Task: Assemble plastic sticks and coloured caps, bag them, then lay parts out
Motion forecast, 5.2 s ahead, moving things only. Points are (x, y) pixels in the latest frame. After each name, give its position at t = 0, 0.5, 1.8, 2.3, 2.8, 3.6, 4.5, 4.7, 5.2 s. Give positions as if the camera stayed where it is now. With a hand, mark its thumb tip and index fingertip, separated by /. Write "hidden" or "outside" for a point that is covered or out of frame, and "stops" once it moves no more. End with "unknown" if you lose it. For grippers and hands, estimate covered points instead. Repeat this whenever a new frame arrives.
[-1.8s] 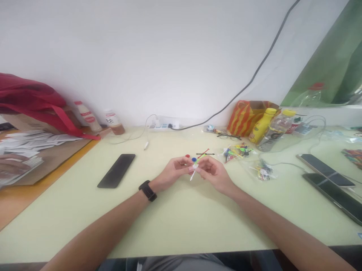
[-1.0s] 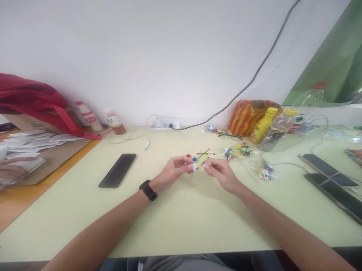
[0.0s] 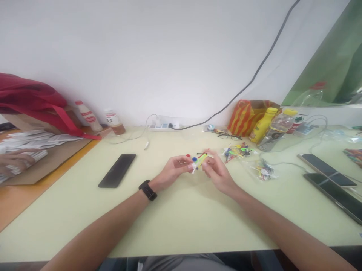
right hand: (205, 162)/(202, 165) (204, 163)/(203, 171) (200, 168)/(208, 177) (198, 172)/(198, 164) (205, 161)/(210, 178) (203, 165)/(206, 173) (201, 167)/(201, 155) (204, 162)/(212, 180) (198, 170)/(200, 167)

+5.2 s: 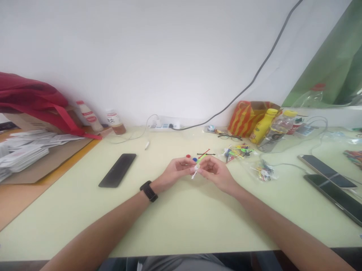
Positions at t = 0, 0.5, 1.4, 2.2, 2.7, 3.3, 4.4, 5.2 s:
white plastic stick with white cap: (196, 169) (198, 165) (197, 166) (197, 167) (199, 174) (201, 177) hidden hidden
blue cap: (195, 160) (195, 160) (195, 160) (195, 160) (195, 160) (195, 160) (195, 160) (194, 167)
left hand: (196, 170)/(197, 166) (198, 178)/(201, 161) (198, 168)/(199, 164) (198, 169)/(197, 167) (187, 157)/(187, 161) (181, 157)/(181, 160) (188, 167)/(194, 158) (193, 170)/(197, 167)
right hand: (198, 171)/(201, 167) (199, 166)/(198, 159) (199, 170)/(198, 165) (199, 169)/(197, 165) (203, 172)/(201, 175) (202, 178)/(205, 180) (216, 172)/(210, 170) (206, 164)/(205, 167)

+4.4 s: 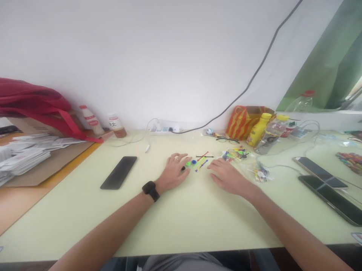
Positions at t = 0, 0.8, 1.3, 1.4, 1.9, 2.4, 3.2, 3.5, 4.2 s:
blue cap: (193, 162) (193, 169) (196, 177) (195, 176) (196, 182) stops
blue plastic stick: (202, 165) (200, 168) (200, 169) (200, 169) (203, 164) (195, 180) stops
left hand: (188, 169)/(193, 160) (193, 172)/(196, 169) (197, 179)/(201, 178) (196, 178)/(199, 177) (198, 185)/(198, 183) (194, 183)/(196, 179) (191, 182)/(198, 183) (189, 187)/(198, 186) (187, 176)/(193, 169)
right hand: (215, 173)/(209, 172) (204, 166)/(204, 169) (204, 169)/(202, 169) (204, 169)/(202, 169) (209, 165)/(207, 168) (200, 176)/(199, 176) (200, 180)/(200, 180) (200, 179)/(200, 179) (206, 169)/(216, 183)

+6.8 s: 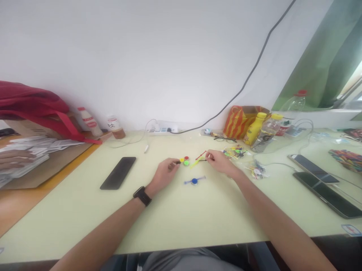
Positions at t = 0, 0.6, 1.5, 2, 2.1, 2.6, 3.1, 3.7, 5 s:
blue cap: (195, 181) (195, 181) (195, 181) (195, 181) (195, 181) (195, 181) (195, 181) (203, 174) hidden
blue plastic stick: (195, 181) (195, 181) (195, 181) (195, 181) (195, 181) (195, 181) (195, 181) (204, 174) hidden
black cap: (177, 163) (177, 164) (177, 164) (177, 164) (177, 164) (177, 164) (178, 164) (178, 165) (191, 177)
black plastic stick: (205, 158) (204, 154) (195, 171) (191, 176) (191, 177) (192, 176) (192, 176) (204, 171) (196, 172)
left hand: (179, 165)/(181, 162) (180, 165)/(181, 163) (180, 165)/(181, 163) (180, 166)/(181, 164) (180, 166)/(181, 164) (180, 166)/(181, 164) (180, 166)/(181, 164) (181, 167)/(182, 164) (195, 182)/(194, 178)
right hand: (209, 159)/(207, 161) (212, 158)/(208, 158) (201, 166)/(197, 167) (197, 174)/(193, 176) (198, 174)/(193, 176) (198, 173)/(193, 176) (198, 174)/(194, 176) (208, 167)/(207, 170) (205, 168)/(202, 170)

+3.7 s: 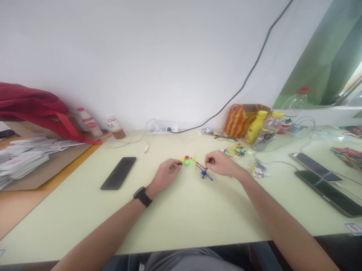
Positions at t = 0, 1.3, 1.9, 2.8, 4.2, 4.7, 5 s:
blue cap: (204, 173) hidden (217, 164) stops
blue plastic stick: (205, 173) hidden (216, 164) stops
black cap: (179, 164) (192, 177) stops
black plastic stick: (205, 171) (197, 171) (190, 177) (189, 179) (195, 179) stops
left hand: (181, 166)/(183, 164) (196, 182)/(194, 178) (195, 181)/(196, 175) (193, 181)/(195, 176) (193, 179)/(192, 175) stops
right hand: (209, 166)/(208, 170) (206, 168)/(203, 170) (198, 176)/(197, 174) (198, 177)/(199, 180) (204, 171)/(211, 189) (196, 181)/(200, 178) (199, 177)/(198, 169)

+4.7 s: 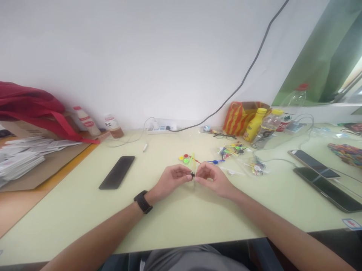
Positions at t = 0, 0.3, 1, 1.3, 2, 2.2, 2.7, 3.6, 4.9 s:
black cap: (193, 175) (193, 175) (193, 175) (193, 175) (193, 174) (193, 175) (194, 177) (192, 183) (215, 178)
black plastic stick: (194, 177) (195, 177) (194, 178) (193, 178) (195, 177) (195, 178) (195, 181) (195, 182) (211, 176)
left hand: (192, 179)/(191, 174) (192, 178)/(191, 174) (191, 177)/(191, 173) (192, 179)/(192, 175) (192, 178)/(190, 174) (192, 178)/(191, 174) (194, 185)/(193, 178) (192, 179)/(194, 178) (187, 171)/(187, 170)
right hand: (195, 179)/(199, 176) (198, 175)/(197, 167) (196, 178)/(200, 175) (195, 178)/(197, 175) (201, 171)/(209, 181) (196, 178)/(199, 176) (195, 180)/(196, 178) (194, 185)/(193, 187) (212, 180)/(214, 182)

